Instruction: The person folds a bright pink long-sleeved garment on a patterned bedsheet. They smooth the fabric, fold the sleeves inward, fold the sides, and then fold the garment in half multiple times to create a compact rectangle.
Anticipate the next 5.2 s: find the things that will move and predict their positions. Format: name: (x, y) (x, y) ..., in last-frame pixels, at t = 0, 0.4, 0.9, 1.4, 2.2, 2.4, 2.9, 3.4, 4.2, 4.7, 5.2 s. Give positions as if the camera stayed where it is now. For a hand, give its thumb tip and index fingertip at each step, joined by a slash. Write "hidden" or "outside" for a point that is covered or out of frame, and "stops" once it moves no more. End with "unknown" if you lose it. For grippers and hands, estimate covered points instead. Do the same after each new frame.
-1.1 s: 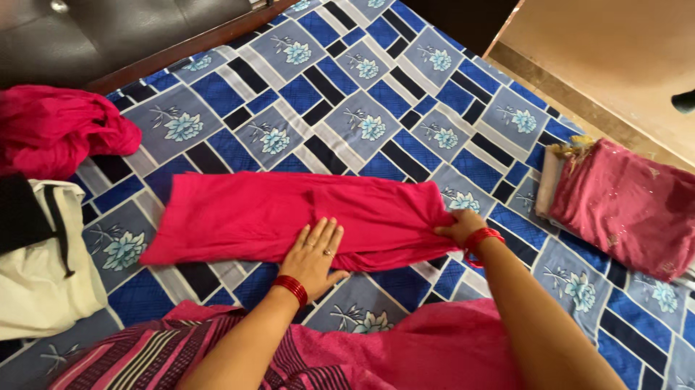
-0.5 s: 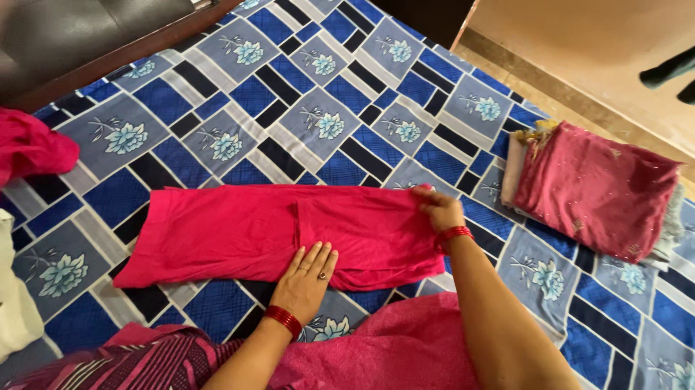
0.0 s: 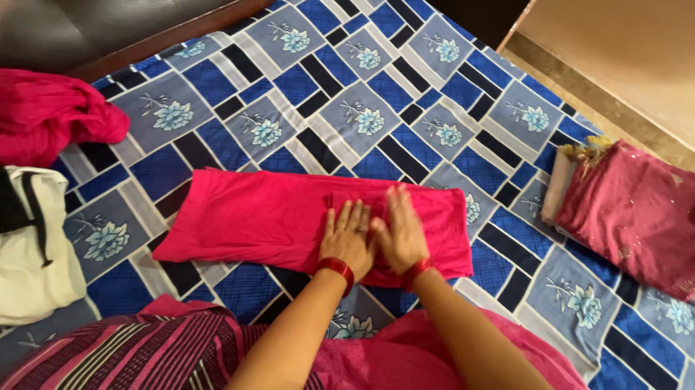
bright pink flat garment: (320, 225) (328, 231) (324, 226) (324, 227) (315, 226) (316, 224) (286, 215) (277, 216) (264, 209) (272, 204) (316, 234)
left hand: (375, 237)/(366, 203) (353, 225)/(352, 202) (351, 219)/(354, 195) (370, 230)/(364, 192) (374, 237)/(345, 190) (369, 236)/(344, 194) (242, 182)/(274, 198) (260, 198)/(262, 194) (225, 194)/(187, 194) (259, 189)/(261, 177) (263, 240)/(272, 252)
right hand: (377, 222)/(394, 191) (424, 221)/(446, 198) (417, 222)/(440, 197) (395, 229)/(414, 196) (437, 219)/(469, 209) (442, 226)/(463, 234) (352, 193)/(363, 183) (271, 247)/(279, 211) (299, 231)/(317, 205) (323, 206)/(298, 221) (404, 210)/(363, 191)

